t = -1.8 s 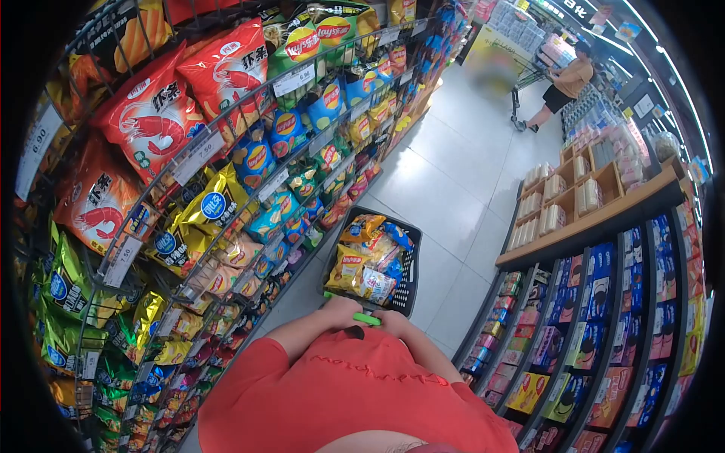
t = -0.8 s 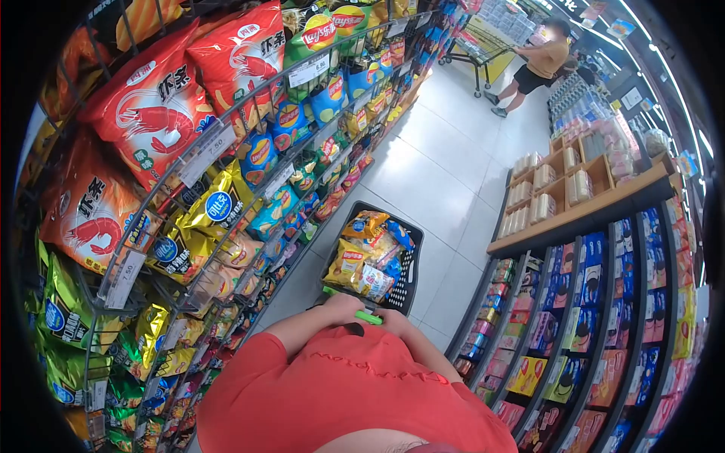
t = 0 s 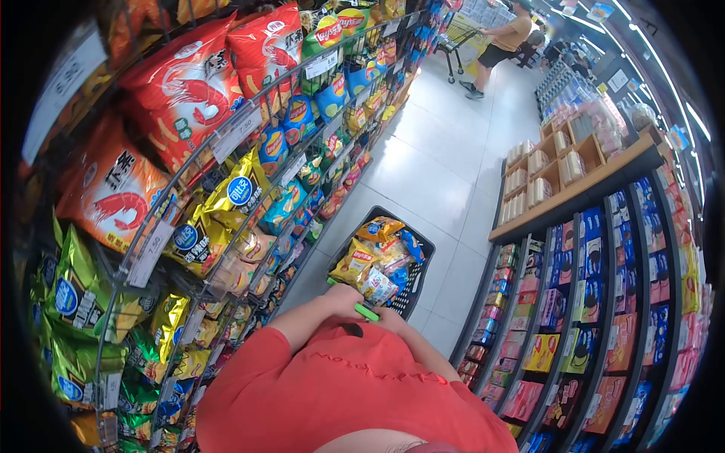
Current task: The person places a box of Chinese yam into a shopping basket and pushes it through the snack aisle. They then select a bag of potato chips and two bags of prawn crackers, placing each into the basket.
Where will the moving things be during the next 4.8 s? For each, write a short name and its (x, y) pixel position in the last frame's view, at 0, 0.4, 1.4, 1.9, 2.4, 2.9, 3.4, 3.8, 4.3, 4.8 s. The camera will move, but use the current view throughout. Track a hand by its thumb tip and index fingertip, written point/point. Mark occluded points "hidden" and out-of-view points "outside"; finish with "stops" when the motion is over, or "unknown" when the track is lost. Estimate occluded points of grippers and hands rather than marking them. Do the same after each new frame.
black shopping basket with green handle: (381, 262) (373, 295) (330, 376) (314, 408) (315, 434) (311, 450) outside outside outside outside
left hand: (363, 320)/(354, 308) (350, 352)/(345, 343) (317, 425)/(314, 418) (304, 448)/(302, 440) outside outside outside outside outside outside
right hand: (367, 323)/(370, 318) (359, 356)/(364, 348) (327, 430)/(333, 422) outside/(321, 446) outside outside outside outside outside outside

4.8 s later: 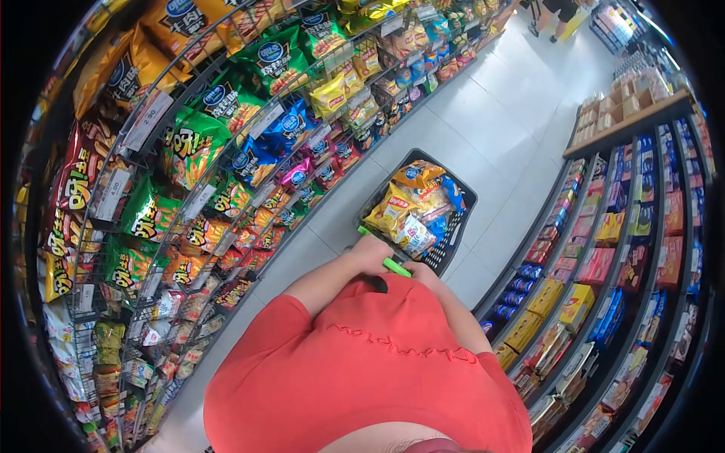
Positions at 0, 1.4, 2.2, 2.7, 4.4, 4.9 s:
left hand: (388, 269)/(383, 261) (391, 274)/(386, 265) outside outside unknown

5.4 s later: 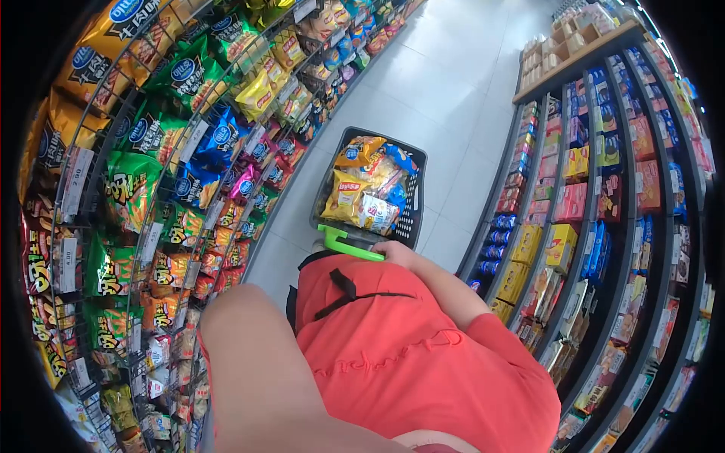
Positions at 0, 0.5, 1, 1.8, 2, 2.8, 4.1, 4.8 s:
black shopping basket with green handle: (370, 189) (364, 194) (371, 190) (371, 190) (375, 190) (382, 189) (331, 198) (338, 244)
right hand: (372, 268)/(372, 259) (370, 263)/(370, 254) (372, 266)/(370, 256) (372, 265)/(372, 256) (372, 266)/(371, 255) (373, 270)/(371, 258) (343, 273)/(350, 267) (333, 313)/(342, 306)

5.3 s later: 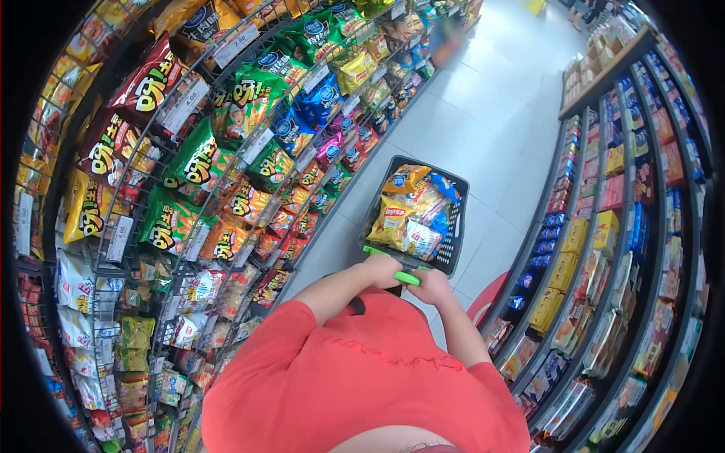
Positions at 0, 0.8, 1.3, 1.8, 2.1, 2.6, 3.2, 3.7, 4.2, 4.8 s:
black shopping basket with green handle: (416, 216) (367, 273) (363, 312) (351, 326) (323, 335) (279, 343) (275, 361) (268, 381) (252, 392) (241, 394)
left hand: (396, 282)/(392, 275) (337, 332)/(337, 324) (330, 364)/(328, 357) (319, 375)/(319, 367) (297, 379)/(298, 372) (258, 384)/(262, 378) (263, 397)/(263, 391) (257, 413)/(257, 408) (243, 420)/(244, 417) (232, 424)/(233, 419)
right hand: (409, 285)/(417, 281) (350, 338)/(357, 334) (340, 371)/(348, 367) (330, 381)/(337, 376) (306, 386)/(313, 382) (270, 390)/(275, 385) (264, 402)/(267, 392) (261, 417)/(263, 410) (247, 424)/(247, 417) (234, 426)/(235, 419)

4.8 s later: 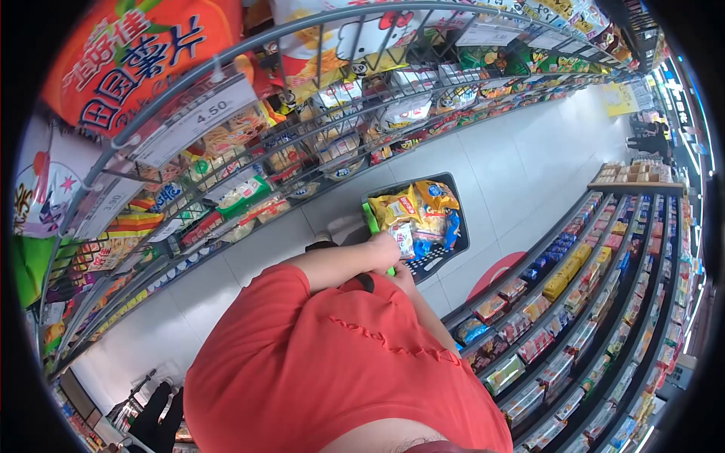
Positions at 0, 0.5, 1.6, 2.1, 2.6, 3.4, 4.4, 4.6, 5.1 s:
black shopping basket with green handle: (417, 224) (437, 218) (413, 197) (408, 195) (421, 192) (428, 192) stops
white snack bag with dark red trim: (406, 111) (406, 111) (406, 111) (406, 111) (406, 111) (389, 109) (387, 211) (382, 226) (372, 234)
left hand: (380, 268)/(381, 261) (402, 267)/(401, 261) (367, 245)/(367, 240) (355, 241)/(357, 235) (361, 239)/(360, 240) (414, 114)/(397, 114) (426, 215)/(414, 206) (416, 223)/(403, 222) (405, 222)/(387, 221)
right hand: (378, 274)/(378, 263) (402, 273)/(404, 261) (377, 256)/(377, 240) (366, 255)/(367, 234) (412, 233)/(410, 227) (429, 116)/(433, 100) (440, 206)/(435, 188) (428, 218)/(423, 206) (418, 221)/(414, 213)

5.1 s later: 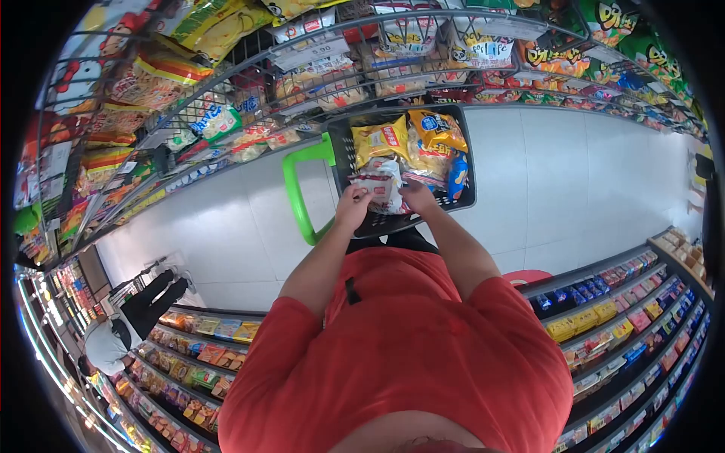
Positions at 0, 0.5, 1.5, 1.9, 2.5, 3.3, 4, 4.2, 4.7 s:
black shopping basket with green handle: (400, 168) (397, 170) (350, 189) (333, 186) (290, 224) (207, 248) (165, 248) (168, 251) (193, 263)
left hand: (370, 193)/(356, 185) (368, 228)/(361, 214) (322, 230)/(314, 219) (303, 239)/(304, 221) (267, 245)/(271, 238) (217, 267)/(221, 262) (178, 266)/(183, 261) (175, 265)/(179, 261) (170, 269)/(172, 268)
right hand: (396, 196)/(401, 185) (429, 209)/(431, 211) (384, 202)/(388, 202) (323, 244)/(333, 231) (276, 252)/(285, 236) (229, 275)/(228, 262) (181, 274)/(180, 263) (179, 274)/(178, 263) (217, 295)/(219, 278)

